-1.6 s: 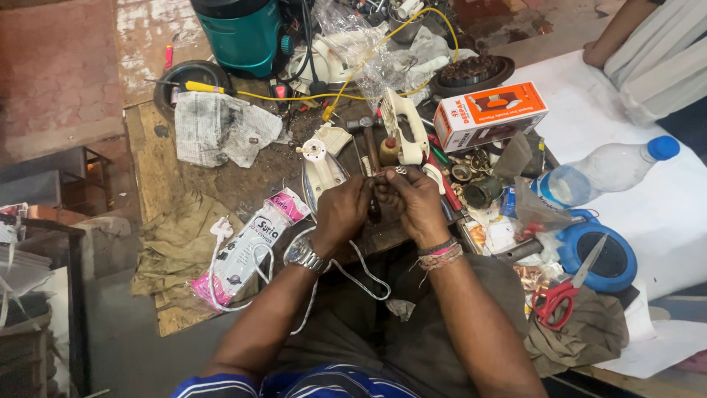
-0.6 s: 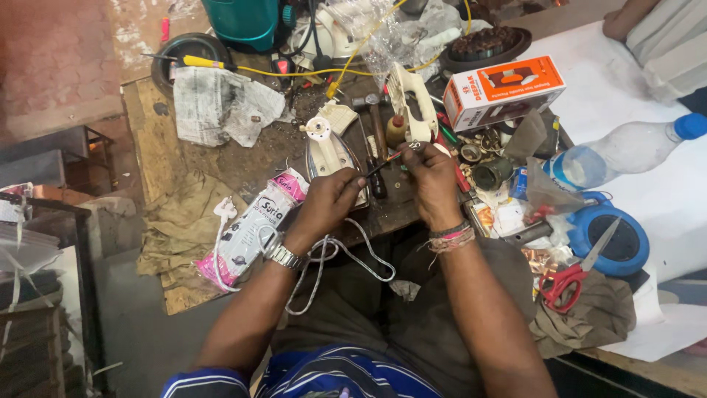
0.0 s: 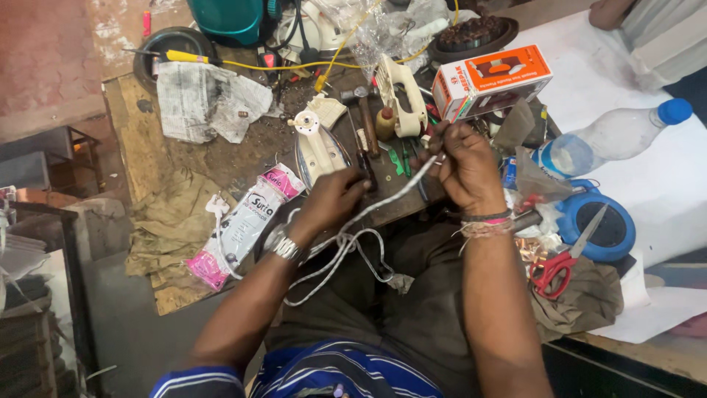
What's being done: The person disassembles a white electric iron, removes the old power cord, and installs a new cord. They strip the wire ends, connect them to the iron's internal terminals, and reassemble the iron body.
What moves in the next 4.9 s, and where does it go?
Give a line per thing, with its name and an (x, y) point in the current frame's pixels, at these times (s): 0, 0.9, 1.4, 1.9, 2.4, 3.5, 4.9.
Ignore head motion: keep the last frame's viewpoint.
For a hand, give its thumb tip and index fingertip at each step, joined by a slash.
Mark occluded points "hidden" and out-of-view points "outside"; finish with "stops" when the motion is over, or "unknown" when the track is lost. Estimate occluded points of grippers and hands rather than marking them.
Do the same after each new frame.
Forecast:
white braided power cord: (342, 245) (361, 249) (353, 256) stops
cream ribbed cord sleeve: (362, 139) (353, 149) (348, 154) (350, 154) (353, 156) (359, 147) hidden
left hand: (365, 187)/(363, 184) (376, 135)/(373, 137) (341, 147)/(341, 131) (372, 151)/(373, 146) (377, 152)/(377, 148) (362, 143)/(367, 145) (364, 143)/(368, 150)
right hand: (450, 134)/(440, 137) (440, 133)/(442, 133) (406, 153)/(401, 141) (383, 167)/(382, 159) (387, 163)/(387, 157) (385, 164)/(384, 152) (387, 160)/(387, 151)

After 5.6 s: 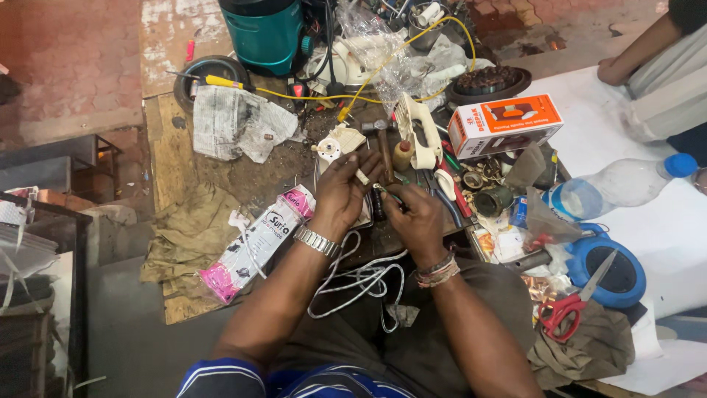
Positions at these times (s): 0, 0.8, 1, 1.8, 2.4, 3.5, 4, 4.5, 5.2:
white braided power cord: (359, 275) (362, 276) (363, 274) (356, 278) (343, 278) (343, 279) (348, 275) (349, 275) (364, 269)
cream ribbed cord sleeve: (362, 177) (372, 181) (372, 179) (411, 174) (398, 183) (384, 205) (348, 164) (356, 177) (395, 182)
left hand: (352, 156)/(364, 152) (371, 164)/(369, 158) (371, 167)/(370, 160) (375, 213)/(377, 203) (368, 203)/(366, 198) (367, 221)/(368, 189) (348, 171)/(357, 167) (355, 185)/(360, 183) (370, 297)/(364, 248)
right hand: (387, 195)/(390, 188) (385, 195)/(388, 189) (388, 195)/(391, 181) (410, 179)/(406, 176) (400, 181)/(399, 173) (383, 214)/(379, 202) (362, 242)/(362, 225) (355, 226)/(351, 229) (387, 207)/(379, 207)

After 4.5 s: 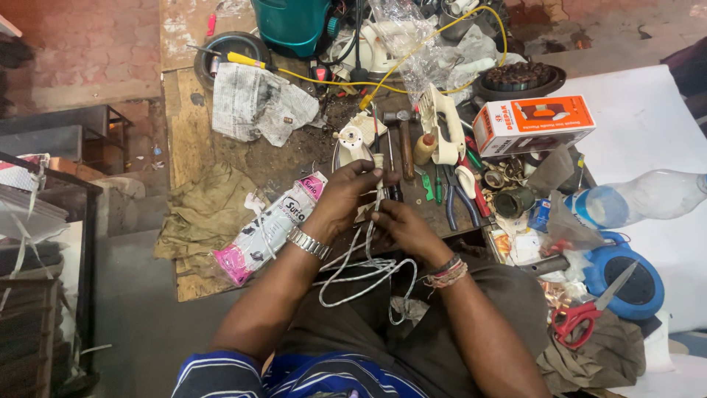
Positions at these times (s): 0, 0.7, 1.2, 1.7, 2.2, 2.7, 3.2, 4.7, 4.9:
white braided power cord: (365, 265) (381, 260) (345, 236) (280, 170) (279, 206) (285, 202) (287, 199) (273, 199) (273, 199)
cream ribbed cord sleeve: (379, 166) (420, 174) (649, 183) (538, 164) (401, 228) (422, 212) (420, 214) (410, 189) (410, 189)
white electric iron: (357, 166) (357, 166) (357, 166) (357, 166) (367, 176) (364, 168) (358, 151) (353, 163) (352, 166)
left hand: (377, 174)/(382, 173) (383, 289)/(380, 238) (326, 253)/(329, 232) (232, 167)/(239, 143) (370, 215)/(362, 186) (360, 204)/(374, 173) (354, 182)/(367, 153) (353, 217)/(350, 207) (356, 218)/(355, 202)
right hand: (373, 216)/(369, 219) (409, 200)/(401, 199) (622, 172)/(613, 165) (501, 174)/(493, 170) (394, 242)/(395, 241) (414, 233)/(419, 234) (415, 235)/(425, 235) (392, 204)/(396, 197) (369, 211)/(369, 199)

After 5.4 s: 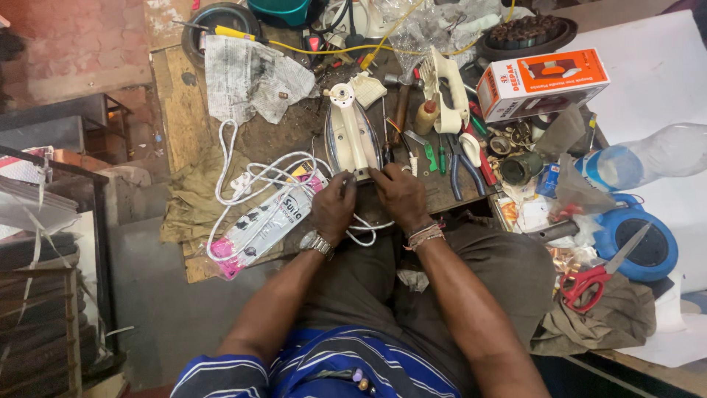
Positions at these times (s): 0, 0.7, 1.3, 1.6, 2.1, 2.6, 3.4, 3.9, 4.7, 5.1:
white electric iron: (352, 136) (352, 134) (352, 134) (352, 134) (352, 134) (352, 134) (354, 133) (375, 140) (374, 141) (362, 171)
left hand: (353, 180)/(351, 177) (344, 169)/(342, 165) (356, 184)/(346, 153) (359, 175)/(348, 150) (360, 174)/(350, 148) (360, 172)/(350, 145) (361, 144)/(332, 110) (374, 94)/(365, 81) (372, 105)/(372, 98) (367, 179)/(359, 143)
right hand: (376, 180)/(368, 170) (390, 169)/(391, 162) (405, 164)/(409, 157) (404, 165)/(408, 160) (398, 170)/(403, 160) (388, 183)/(390, 175) (392, 185)/(392, 175) (389, 170)/(403, 127) (403, 168)/(401, 133) (407, 207)/(405, 182)

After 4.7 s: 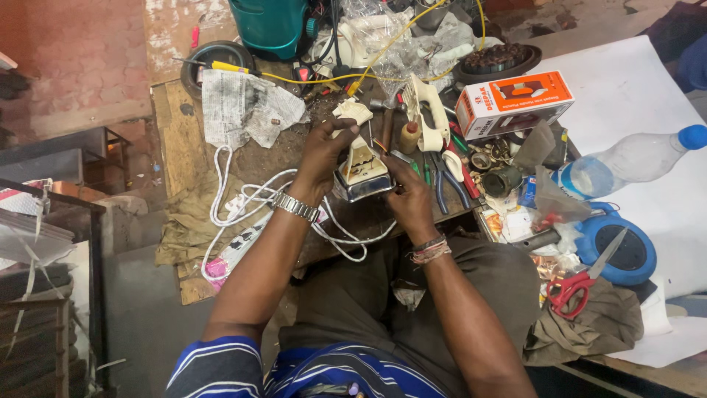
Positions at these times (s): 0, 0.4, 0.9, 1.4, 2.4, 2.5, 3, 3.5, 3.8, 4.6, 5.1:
white electric iron: (359, 165) (348, 192) (351, 175) stops
left hand: (355, 132)/(355, 125) (353, 200)/(345, 167) (364, 187)/(342, 155) (365, 193)/(343, 164) (364, 194)/(344, 167) (364, 194)/(344, 167) (364, 194)/(344, 167) (363, 194)/(345, 168) (363, 193)/(345, 168) (363, 194)/(348, 173) (363, 194)/(352, 175)
right hand: (387, 189)/(382, 157) (393, 226)/(391, 202) (389, 228)/(388, 206) (390, 226)/(388, 206) (389, 226)/(390, 203) (389, 226)/(389, 204) (389, 227)/(389, 205) (388, 228)/(389, 204) (387, 225)/(393, 180) (388, 230)/(387, 201) (389, 229)/(387, 203)

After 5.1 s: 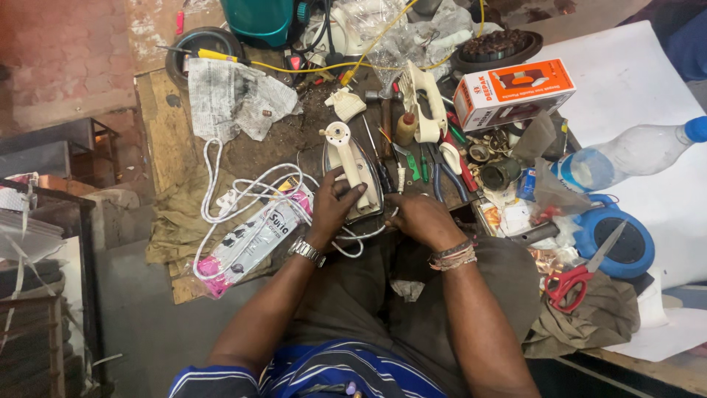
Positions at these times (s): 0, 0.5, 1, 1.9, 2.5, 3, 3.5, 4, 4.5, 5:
small cream plastic handle cover: (451, 157) (451, 157) (448, 148) (401, 166) (374, 188) (342, 131) stops
left hand: (362, 188)/(351, 169) (362, 187)/(351, 168) (363, 190)/(350, 170) (394, 178)/(398, 154) (371, 171)/(373, 162) (340, 117)/(341, 116) stops
right hand: (389, 224)/(387, 197) (391, 220)/(392, 195) (445, 154)/(451, 144) (411, 157)/(404, 158) (385, 183)/(384, 163) (383, 190)/(390, 165) (379, 193)/(383, 171) (371, 199)/(377, 175) (361, 211)/(364, 175) (360, 211)/(363, 177)

